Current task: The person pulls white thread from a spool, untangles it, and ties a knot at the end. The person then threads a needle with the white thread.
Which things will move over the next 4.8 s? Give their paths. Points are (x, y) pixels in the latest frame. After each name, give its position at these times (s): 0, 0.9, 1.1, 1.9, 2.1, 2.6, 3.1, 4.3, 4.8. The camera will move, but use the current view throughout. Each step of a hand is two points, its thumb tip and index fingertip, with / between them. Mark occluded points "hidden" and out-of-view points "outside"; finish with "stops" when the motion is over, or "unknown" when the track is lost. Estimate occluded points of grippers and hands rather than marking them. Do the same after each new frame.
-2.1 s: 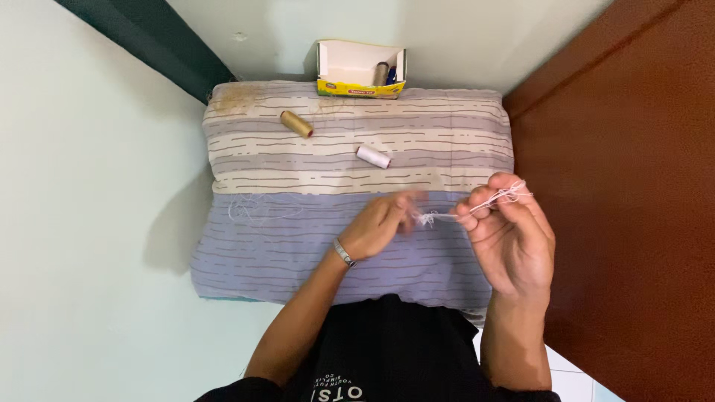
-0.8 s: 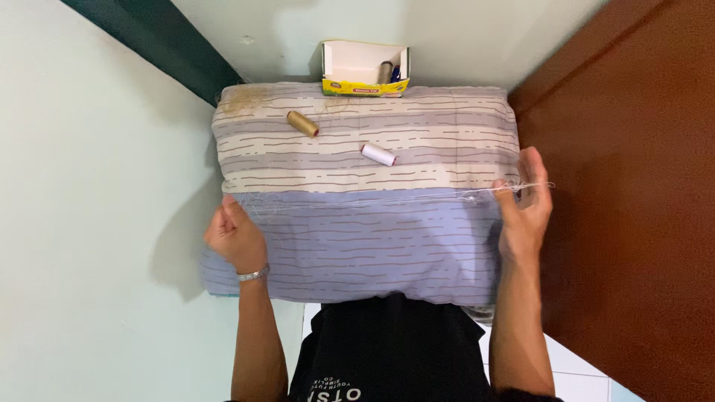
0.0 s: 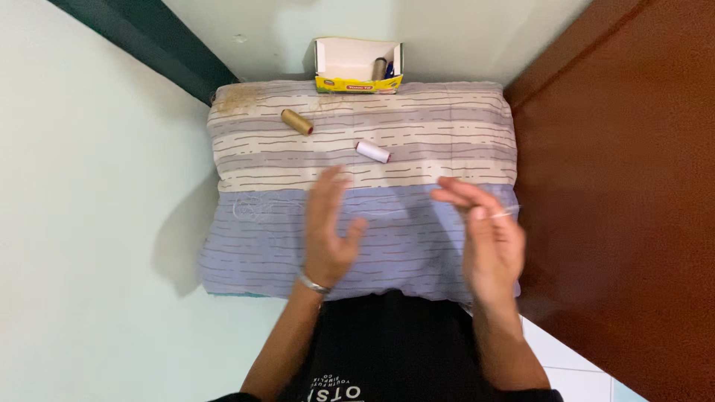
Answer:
length of white thread: (464, 218) (438, 215) (442, 207) (462, 206) (467, 215) (453, 202) (424, 201) (426, 203) (432, 234)
left hand: (364, 216)/(345, 175) (383, 204)/(390, 212) (362, 197)/(356, 222) (428, 211)/(425, 174) (430, 215)/(421, 219) (325, 190)/(315, 217) (273, 186)/(261, 221) (204, 195)/(229, 176) (217, 196)/(239, 201)
right hand: (477, 207)/(453, 189) (499, 189)/(479, 176) (512, 186)/(491, 172) (516, 191)/(492, 177) (545, 193)/(525, 178) (555, 183)/(551, 166) (467, 196)/(474, 162) (445, 231)/(490, 162) (476, 282)/(507, 156)

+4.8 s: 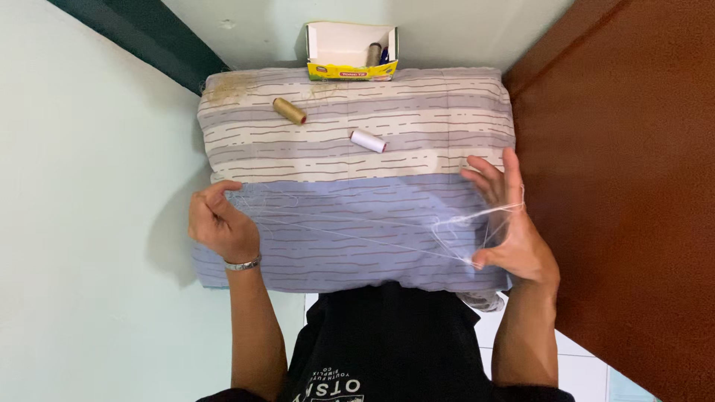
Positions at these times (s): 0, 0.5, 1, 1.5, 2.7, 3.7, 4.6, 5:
length of white thread: (431, 227) (451, 222) (457, 214) (457, 217) (457, 219) (468, 218) (435, 229) (447, 237)
left hand: (210, 188)/(233, 192) (221, 181)/(232, 200) (230, 179)/(239, 203) (231, 179)/(239, 199) (221, 184)/(240, 187) (239, 195)/(234, 195) (396, 223)/(377, 241) (402, 246)/(399, 246)
right hand: (476, 275)/(508, 147) (576, 275)/(500, 154) (617, 231)/(525, 166) (618, 240)/(519, 170) (617, 220)/(522, 180) (573, 203)/(487, 180) (517, 210)/(440, 187) (537, 197)/(451, 185)

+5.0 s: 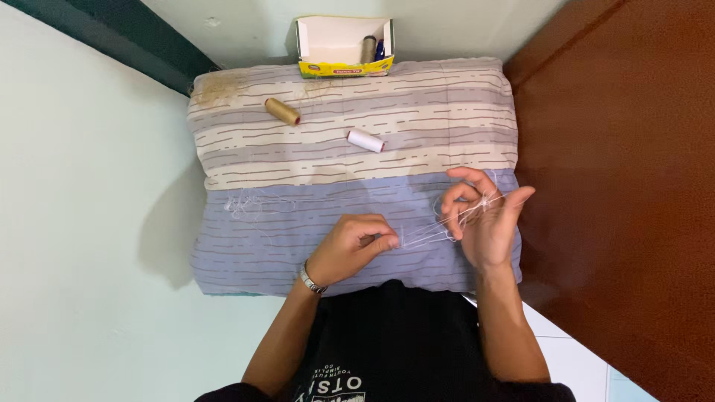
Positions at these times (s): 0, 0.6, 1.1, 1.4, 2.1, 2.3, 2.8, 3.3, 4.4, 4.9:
length of white thread: (444, 231) (426, 218) (414, 229) (403, 216) (404, 203) (405, 203) (389, 214) (390, 205) (391, 204) (373, 208)
left hand: (398, 242)/(396, 242) (382, 234)/(379, 241) (347, 243)/(350, 261) (350, 225)/(348, 241) (336, 204)/(336, 221) (335, 202)/(335, 220) (301, 191)/(306, 206) (296, 187)/(302, 204) (295, 189)/(297, 207) (243, 187)/(245, 199)
right hand: (536, 189)/(447, 178) (532, 182)/(450, 178) (508, 181)/(436, 181) (490, 181)/(422, 184) (453, 176)/(434, 176) (461, 177)/(437, 176) (462, 207)/(426, 218) (522, 178)/(492, 192) (522, 180)/(434, 167) (488, 182)/(484, 171)

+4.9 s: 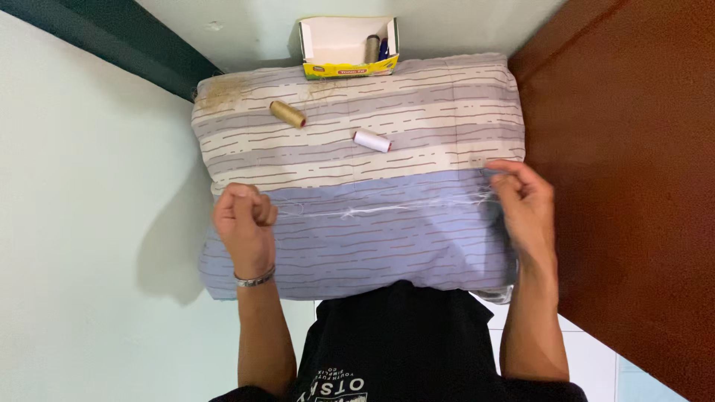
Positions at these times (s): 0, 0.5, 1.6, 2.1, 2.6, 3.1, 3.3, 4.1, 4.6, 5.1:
length of white thread: (380, 209) (354, 213) (364, 204) (342, 198) (350, 195) (341, 193) (357, 188) (412, 209) (408, 210) (374, 207)
left hand: (249, 190)/(251, 203) (139, 207)/(150, 216) (120, 220)/(154, 231) (106, 234)/(145, 244) (95, 234)/(139, 241) (93, 233)/(125, 237) (184, 196)/(173, 194) (425, 222)/(415, 213) (372, 213)/(370, 221) (335, 206)/(337, 215)
right hand: (494, 180)/(489, 169) (528, 169)/(522, 166) (390, 197)/(393, 170) (464, 164)/(463, 162) (511, 154)/(512, 155) (510, 155)/(509, 156) (512, 154)/(512, 154) (420, 209)/(419, 201) (436, 197)/(430, 194) (407, 209)/(403, 201)

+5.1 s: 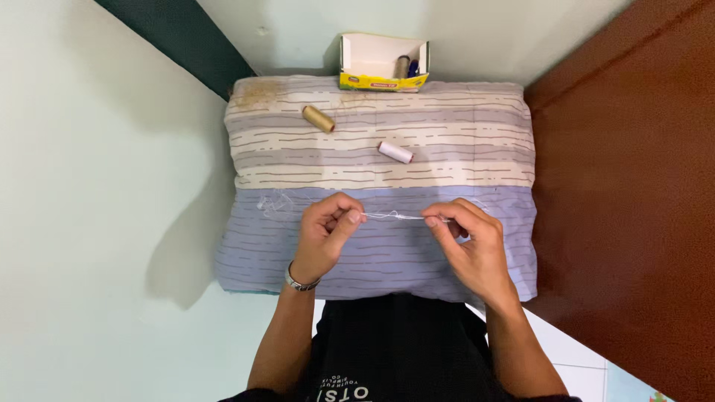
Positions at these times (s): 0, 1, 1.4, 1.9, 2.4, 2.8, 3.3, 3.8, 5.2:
length of white thread: (395, 216) (425, 185) (449, 178) (465, 174) (424, 187) (410, 196) (423, 187) (397, 185) (389, 184)
left hand: (358, 211)/(359, 220) (311, 162)/(297, 190) (324, 154)/(306, 179) (291, 142)/(282, 169) (293, 144)/(282, 171) (286, 145)/(282, 172) (321, 142)/(310, 149) (369, 178)/(365, 170) (372, 180)/(368, 179)
right hand: (427, 220)/(424, 212) (515, 182)/(508, 184) (535, 176)/(523, 180) (574, 181)/(571, 177) (485, 187)/(527, 148) (479, 183)/(534, 152) (507, 195)/(514, 187) (381, 179)/(383, 164) (376, 182)/(378, 177)

